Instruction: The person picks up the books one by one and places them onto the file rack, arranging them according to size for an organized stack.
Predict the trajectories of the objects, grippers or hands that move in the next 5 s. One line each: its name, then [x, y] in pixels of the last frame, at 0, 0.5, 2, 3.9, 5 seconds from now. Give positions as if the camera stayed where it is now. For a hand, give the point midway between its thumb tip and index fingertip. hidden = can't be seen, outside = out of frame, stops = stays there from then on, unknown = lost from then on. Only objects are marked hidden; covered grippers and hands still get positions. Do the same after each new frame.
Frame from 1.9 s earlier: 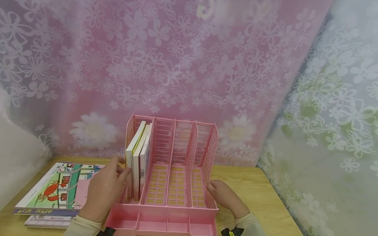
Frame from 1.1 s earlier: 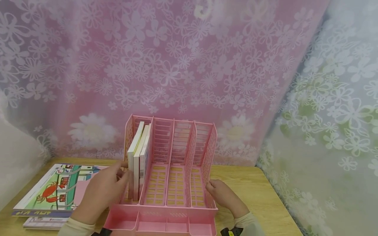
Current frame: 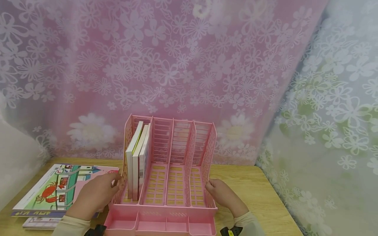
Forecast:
left hand: [126, 183] [127, 184] [116, 192] [98, 205] [99, 197]

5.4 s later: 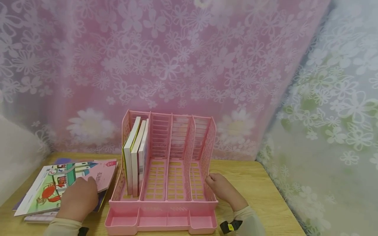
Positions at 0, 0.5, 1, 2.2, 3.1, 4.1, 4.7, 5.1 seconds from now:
pink book with crab illustration on the cover: [66, 183] [64, 183] [64, 183] [65, 184] hidden [89, 157] stops

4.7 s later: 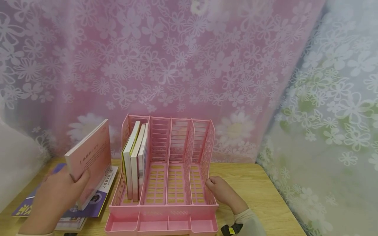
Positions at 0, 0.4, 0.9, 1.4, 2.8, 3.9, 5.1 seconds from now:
left hand: [90, 170] [92, 169] [92, 169] [91, 170] [95, 167] [97, 169] [101, 168]

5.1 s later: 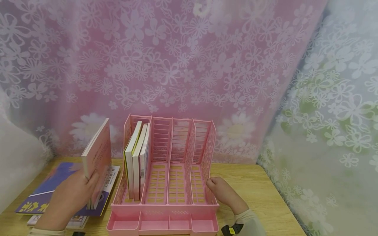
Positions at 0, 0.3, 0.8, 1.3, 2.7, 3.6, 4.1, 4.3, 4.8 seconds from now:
pink book with crab illustration on the cover: [99, 161] [100, 161] [101, 161] [102, 161] [104, 160] [99, 161] [78, 143] [73, 141] [62, 144]
left hand: [103, 167] [103, 167] [104, 167] [105, 168] [107, 167] [100, 177] [87, 156] [82, 152] [72, 152]

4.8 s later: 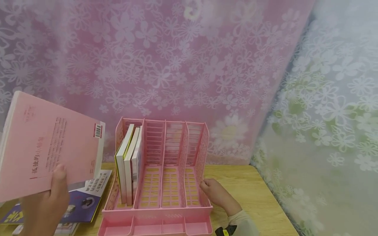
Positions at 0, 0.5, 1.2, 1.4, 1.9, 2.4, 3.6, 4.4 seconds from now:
pink book with crab illustration on the cover: [50, 147] [78, 153] [115, 160] [132, 159] [147, 162] [153, 165] [157, 165] [157, 159]

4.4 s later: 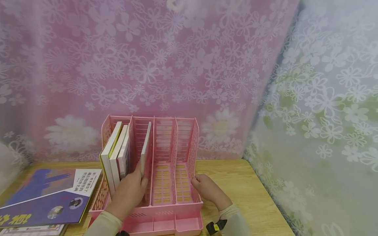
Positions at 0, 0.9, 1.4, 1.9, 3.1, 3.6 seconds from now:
left hand: [151, 167] [157, 171] [136, 186] unknown

